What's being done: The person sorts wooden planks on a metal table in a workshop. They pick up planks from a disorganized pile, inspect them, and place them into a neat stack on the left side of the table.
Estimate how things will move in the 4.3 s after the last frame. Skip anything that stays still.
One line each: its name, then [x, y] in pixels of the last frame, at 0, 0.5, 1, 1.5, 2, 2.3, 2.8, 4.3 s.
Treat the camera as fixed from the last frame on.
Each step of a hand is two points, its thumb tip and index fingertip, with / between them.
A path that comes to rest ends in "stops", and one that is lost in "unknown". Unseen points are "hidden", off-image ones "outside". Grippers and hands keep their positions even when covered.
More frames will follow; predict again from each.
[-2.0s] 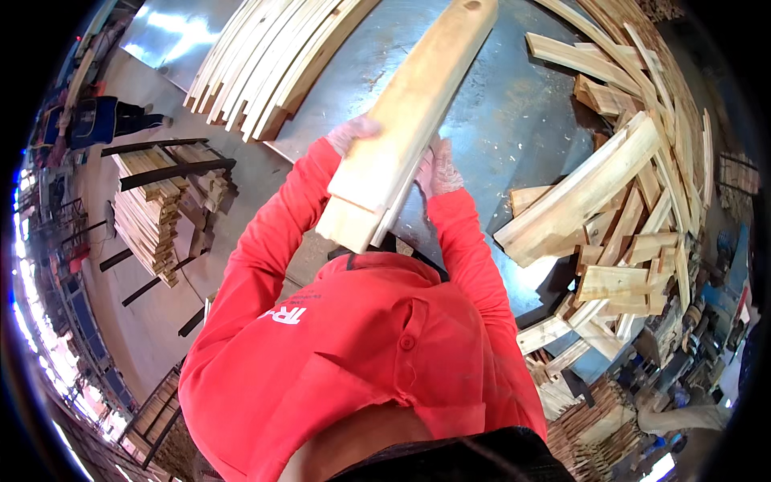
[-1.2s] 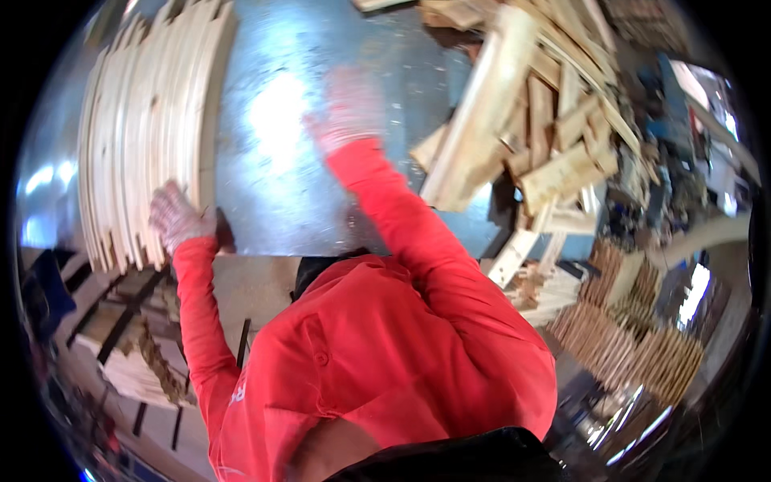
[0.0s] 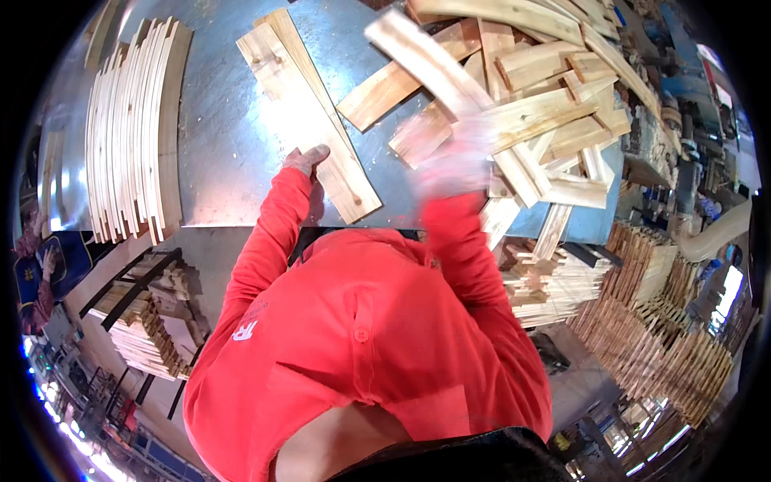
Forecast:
pair of pale wooden planks: [307, 120] [296, 103] [257, 110] [253, 98] [248, 96] [251, 57] [242, 42] [217, 70]
pale plank with reddish streak: [443, 82] [455, 101] stops
yellowish wooden plank: hidden [513, 185] [373, 93] [276, 94] [262, 90] [268, 67] [262, 59] [234, 71]
tan wooden plank: hidden hidden hidden hidden [345, 23] [277, 59] [275, 56] [241, 68]
wide pale wooden plank: hidden hidden hidden hidden hidden outside outside [298, 11]
left hand: [324, 147]/[318, 145] [307, 142]/[302, 134] [260, 115]/[258, 116] [272, 132]/[260, 128] [255, 137]/[242, 134] [274, 111]/[240, 101] [270, 130]/[233, 116] [235, 105]/[198, 93]
right hand: [415, 126]/[446, 102] [500, 198]/[517, 172] [392, 53]/[349, 38] [328, 101]/[310, 80] [387, 36]/[403, 17] [267, 44]/[284, 43] outside [319, 75]/[330, 61]

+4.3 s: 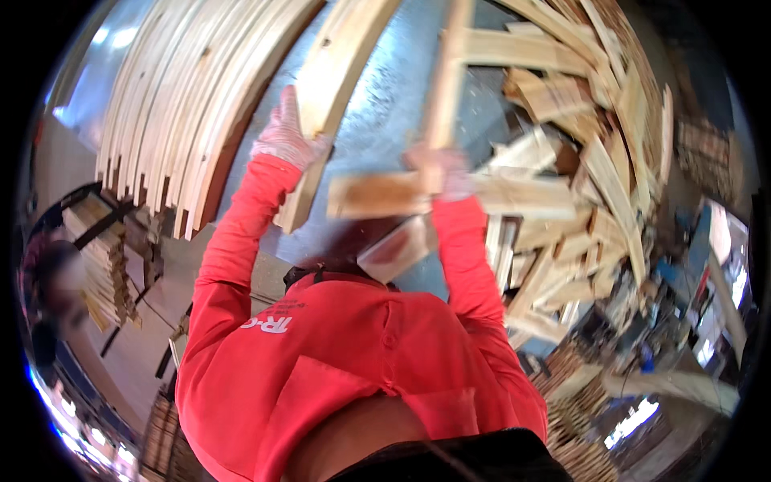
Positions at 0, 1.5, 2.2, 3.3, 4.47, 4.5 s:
pair of pale wooden planks: [328, 90] [311, 123] [317, 124] [312, 125] [141, 92] [141, 92]
yellowish wooden plank: [339, 94] [328, 126] [336, 126] [327, 128] [161, 89] [161, 89]
tan wooden plank: [348, 96] [343, 126] [352, 124] [340, 125] [182, 85] [182, 85]
wide pale wooden plank: [448, 84] [343, 144] [353, 148] [346, 140] [157, 83] [157, 85]
left hand: [324, 138]/[284, 90] [306, 179]/[277, 119] [313, 122]/[326, 116] [320, 141]/[304, 128] [152, 160]/[126, 133] [157, 165]/[131, 136]
right hand: [420, 157]/[436, 145] [369, 133]/[352, 142] [351, 154]/[368, 123] [317, 164]/[370, 126] [165, 149]/[198, 118] [164, 151]/[192, 122]

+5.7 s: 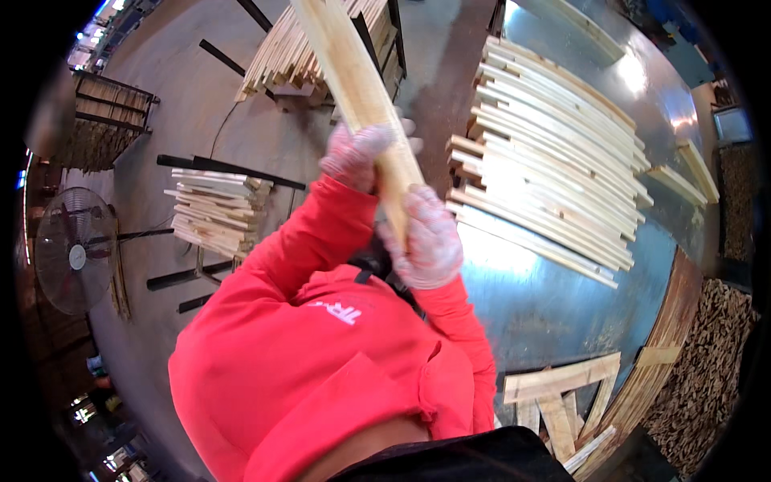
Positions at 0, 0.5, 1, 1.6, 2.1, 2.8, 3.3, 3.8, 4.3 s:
smooth yellowish plank: [361, 96] [303, 29] [314, 29] hidden hidden hidden hidden hidden hidden
golden knotty plank: hidden hidden hidden [517, 346] [516, 317] [528, 335] [522, 343] [516, 351] [510, 360]
wide golden plank: hidden hidden hidden [556, 413] [538, 400] [501, 238] [274, 34] [314, 50] hidden
long whitish plank: [483, 423] [483, 423] [483, 423] [483, 423] [483, 423] [477, 421] [509, 320] [486, 344] [454, 374]
left hand: [378, 131]/[380, 109] [300, 45]/[295, 42] [344, 25]/[344, 24] [515, 348]/[505, 353] [511, 324]/[517, 300] [495, 249]/[498, 227] [276, 79]/[269, 79] [313, 56]/[309, 58] [462, 281]/[466, 284]
right hand: [382, 235]/[402, 203] [448, 225]/[450, 224] [505, 242]/[506, 258] [527, 401]/[524, 409] [544, 404]/[544, 397] [471, 420]/[493, 405] [512, 292]/[539, 322] [513, 284]/[522, 311] [480, 393]/[489, 351]

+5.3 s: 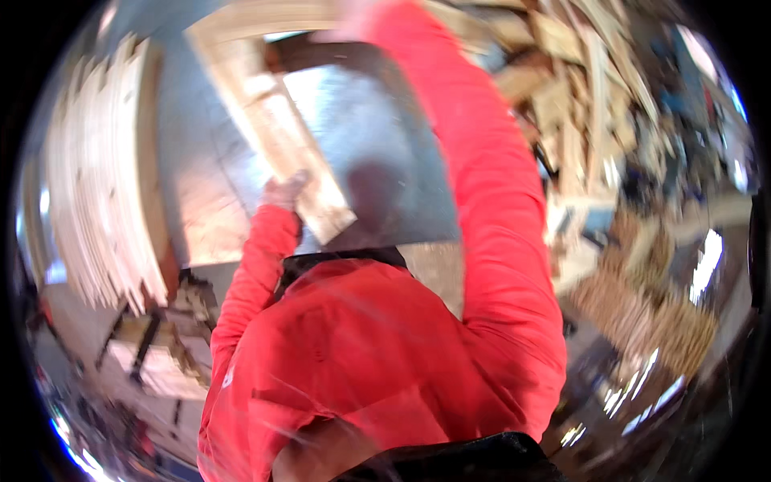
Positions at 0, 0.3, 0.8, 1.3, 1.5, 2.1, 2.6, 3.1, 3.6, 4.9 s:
golden knotty plank: [267, 114] [284, 93] [255, 106] [346, 112] [350, 123] [349, 119] [317, 103] [279, 107] [165, 145] hidden
long whitish plank: [279, 139] [280, 121] [244, 126] [347, 131] [352, 140] [352, 136] [310, 106] [264, 119] [157, 149] hidden
light tan plank: [307, 17] [266, 131] [225, 131] [332, 143] [335, 149] [339, 141] [300, 104] [259, 121] [152, 149] hidden
pale striped plank: hidden [471, 237] [467, 230] [351, 169] [330, 164] [337, 152] [293, 106] [245, 132] [145, 151] hidden
pinkish grained plank: hidden hidden hidden [665, 221] [665, 221] [627, 184] [293, 132] [186, 202] [123, 162] hidden
left hand: [302, 170]/[299, 164] [272, 164]/[279, 149] [253, 150]/[252, 147] [337, 165]/[346, 165] [348, 163]/[341, 162] [356, 159]/[358, 153] [316, 168]/[255, 147] [234, 193]/[272, 162] [200, 235]/[152, 224] [635, 50]/[617, 28]
right hand: [358, 39]/outside [234, 147]/[255, 98] [488, 232]/[489, 208] [398, 203]/[385, 191] [578, 163]/[592, 145] [559, 176]/[553, 159] [308, 162]/[309, 150] [280, 134]/[271, 108] [188, 223]/[197, 213] [611, 73]/[612, 79]

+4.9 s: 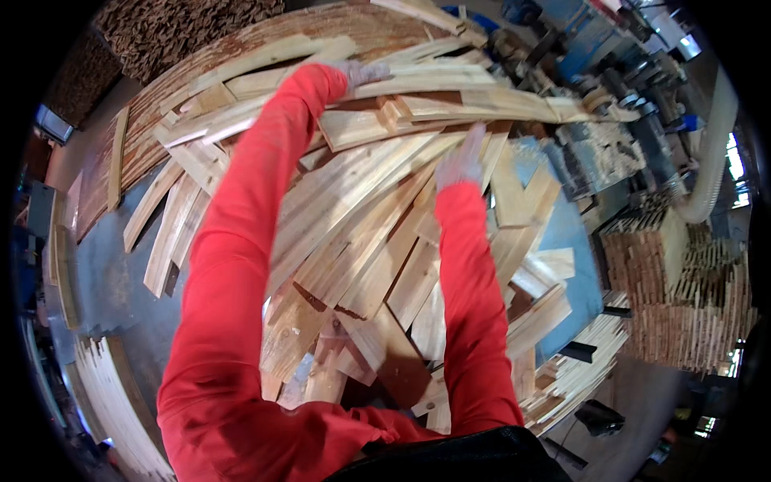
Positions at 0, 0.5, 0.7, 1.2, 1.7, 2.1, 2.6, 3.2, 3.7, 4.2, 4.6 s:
rough brown-grained plank: [392, 80] [392, 237] [340, 314] [203, 370] [191, 369] [194, 367] [175, 379] [194, 387] [181, 391] stops
pale cream plank: hidden hidden hidden hidden hidden hidden [190, 409] [156, 395] [156, 395] [156, 395] [151, 383]
bunch of pale pinkish planks: [373, 199] [368, 232] [338, 211] [198, 339] [186, 348] [189, 328] [176, 329] [187, 346] [208, 317] [223, 346] [195, 358]
left hand: [395, 77]/[375, 72] [351, 252]/[336, 215] [298, 375]/[281, 321] [225, 434]/[218, 416] [181, 382]/[189, 374] [191, 377]/[195, 370] [169, 392]/[170, 384] [190, 404]/[183, 393] [208, 341]/[196, 333] [207, 421]/[201, 410] [172, 423]/[166, 415]
right hand: [423, 138]/[450, 135] [386, 222]/[398, 197] [341, 310]/[354, 254] [214, 385]/[212, 336] [208, 402]/[189, 381] [211, 374]/[215, 331] [192, 367]/[196, 327] [194, 394]/[194, 359] [221, 373]/[226, 342] [213, 373]/[230, 344] [192, 380]/[191, 356]

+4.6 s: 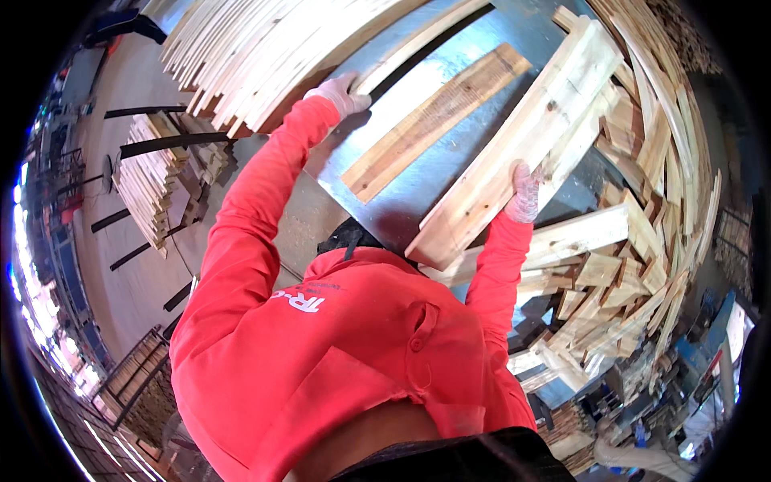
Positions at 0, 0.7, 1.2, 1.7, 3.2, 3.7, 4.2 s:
rough brown-grained plank: [434, 120] [434, 120] [435, 118] [438, 122] [423, 96] [461, 156] hidden
pale cream plank: [404, 54] [377, 61] [340, 56] [325, 69] [325, 69] [325, 69] hidden
bunch of pale pinkish planks: [516, 145] [389, 65] [349, 62] [336, 78] [336, 78] [336, 78] hidden
long pale knotty plank: [554, 241] [554, 241] [554, 241] [554, 241] [554, 241] [554, 241] [534, 256]
left hand: [362, 101]/[353, 83] [349, 129]/[326, 93] [311, 111]/[302, 68] [411, 183]/[411, 153] [400, 92]/[420, 81] [457, 113]/[440, 94] [359, 105]/[360, 81]
right hand: [516, 160]/[522, 145] [378, 86]/[399, 84] [399, 101]/[460, 97] [461, 122]/[443, 100] [394, 232]/[460, 196] [426, 227]/[437, 214] [499, 227]/[544, 253]

